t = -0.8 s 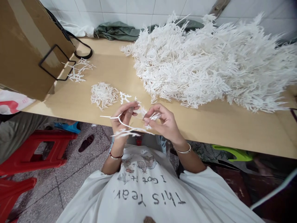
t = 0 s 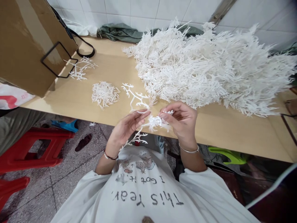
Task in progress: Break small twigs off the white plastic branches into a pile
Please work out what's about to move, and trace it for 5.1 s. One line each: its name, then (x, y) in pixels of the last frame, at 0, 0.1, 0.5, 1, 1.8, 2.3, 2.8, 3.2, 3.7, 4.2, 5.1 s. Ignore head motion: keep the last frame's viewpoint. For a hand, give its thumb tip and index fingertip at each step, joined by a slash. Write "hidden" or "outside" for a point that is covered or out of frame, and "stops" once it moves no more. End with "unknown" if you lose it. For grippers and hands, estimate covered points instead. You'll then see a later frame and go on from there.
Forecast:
white plastic branch: (145, 119) (148, 121) (145, 123) (140, 130) (134, 131) (133, 131) (135, 135) (136, 137) (131, 143) (131, 146) (130, 141)
left hand: (138, 113)/(144, 112) (141, 116)/(148, 115) (149, 123)/(149, 116) (150, 125)/(150, 125) (140, 122)/(138, 125) (136, 118)/(134, 124) (141, 120)/(142, 123) (140, 121)/(143, 124) (138, 127)/(142, 130) (138, 131)/(135, 138) (135, 124)/(130, 133)
right hand: (160, 114)/(164, 112) (162, 108)/(166, 107) (149, 109)/(152, 108) (148, 110)/(151, 110) (142, 117)/(140, 117) (140, 118)/(139, 117) (143, 113)/(147, 121) (139, 115)/(141, 120) (140, 124)/(144, 129) (139, 131)/(144, 133) (135, 121)/(138, 127)

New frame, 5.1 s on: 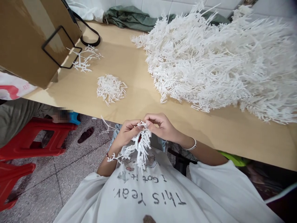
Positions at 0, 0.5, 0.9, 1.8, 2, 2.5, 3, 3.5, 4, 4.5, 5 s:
white plastic branch: (138, 142) (138, 141) (137, 140) (128, 143) (131, 137) (128, 130) (131, 134) (136, 136) (134, 149) (122, 152) (119, 141)
small white plastic twig: hidden hidden hidden hidden hidden hidden hidden hidden hidden (138, 137) (131, 101)
left hand: (144, 125)/(138, 133) (142, 126)/(140, 132) (139, 124)/(144, 128) (131, 125)/(129, 136) (131, 119)/(131, 129) (127, 115)/(126, 124) (131, 121)/(131, 127) (138, 123)/(137, 130) (139, 129)/(134, 136) (135, 137)/(128, 145) (124, 121)/(125, 128)
right hand: (145, 122)/(147, 128) (140, 129)/(145, 130) (144, 122)/(144, 129) (175, 86)/(178, 102) (142, 98)/(145, 106) (119, 86)/(112, 85) (131, 122)/(129, 119) (140, 118)/(146, 123) (142, 130)/(148, 134) (138, 134)/(148, 140) (131, 104)/(139, 111)

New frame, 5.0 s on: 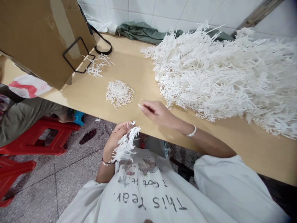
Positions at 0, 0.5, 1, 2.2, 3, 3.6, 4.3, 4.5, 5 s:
white plastic branch: (126, 142) (136, 132) (140, 129) (147, 133) (150, 134) (150, 136) (156, 134) (154, 136) (152, 136)
left hand: (132, 124)/(132, 130) (133, 122)/(133, 128) (137, 120)/(137, 122) (144, 126)/(141, 118) (144, 122)/(139, 129) (139, 120)/(139, 131) (143, 118)/(140, 128) (143, 120)/(144, 129) (143, 118)/(142, 130)
right hand: (140, 108)/(147, 115) (125, 86)/(132, 92) (135, 121)/(138, 122) (146, 122)/(144, 128) (145, 124)/(153, 128) (146, 125)/(146, 133) (149, 125)/(153, 133) (146, 125)/(153, 131) (144, 127)/(148, 132)

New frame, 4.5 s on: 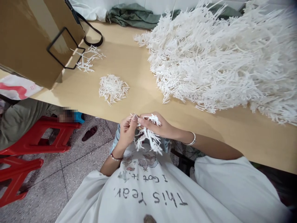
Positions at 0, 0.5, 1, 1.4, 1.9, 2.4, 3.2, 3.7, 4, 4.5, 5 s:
white plastic branch: (148, 133) (146, 134) (147, 136) (147, 134) (145, 124) (149, 125) (149, 131) (153, 132) (151, 134) (146, 123) (145, 120)
small bunch of white twigs: hidden hidden hidden hidden hidden hidden hidden (135, 112) (131, 108) hidden hidden
left hand: (135, 117)/(138, 126) (135, 115)/(136, 127) (135, 111)/(136, 122) (131, 108)/(130, 123) (117, 92)/(115, 92) (144, 115)/(141, 120) (137, 112)/(134, 124) (137, 107)/(133, 118) (134, 104)/(129, 118) (122, 95)/(117, 98) (135, 107)/(142, 111)
right hand: (138, 122)/(146, 128) (136, 124)/(142, 129) (141, 121)/(146, 129) (141, 119)/(145, 127) (145, 107)/(146, 118) (143, 109)/(147, 119) (138, 120)/(146, 127) (144, 118)/(150, 128) (144, 117)/(147, 128) (150, 102)/(145, 114) (146, 105)/(145, 113)

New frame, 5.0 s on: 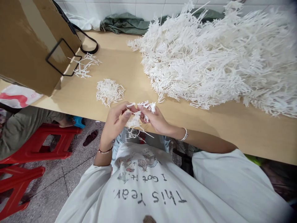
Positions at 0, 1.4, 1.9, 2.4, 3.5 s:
white plastic branch: (139, 120) (144, 129) (137, 125) (137, 126) (129, 135)
left hand: (128, 107)/(136, 111) (141, 107)/(146, 107) (136, 109)/(140, 106) (138, 111)/(135, 118) (138, 115)/(132, 124)
right hand: (139, 106)/(140, 113) (133, 117)/(135, 124) (138, 110)/(141, 118) (138, 111)/(143, 115) (140, 111)/(148, 123)

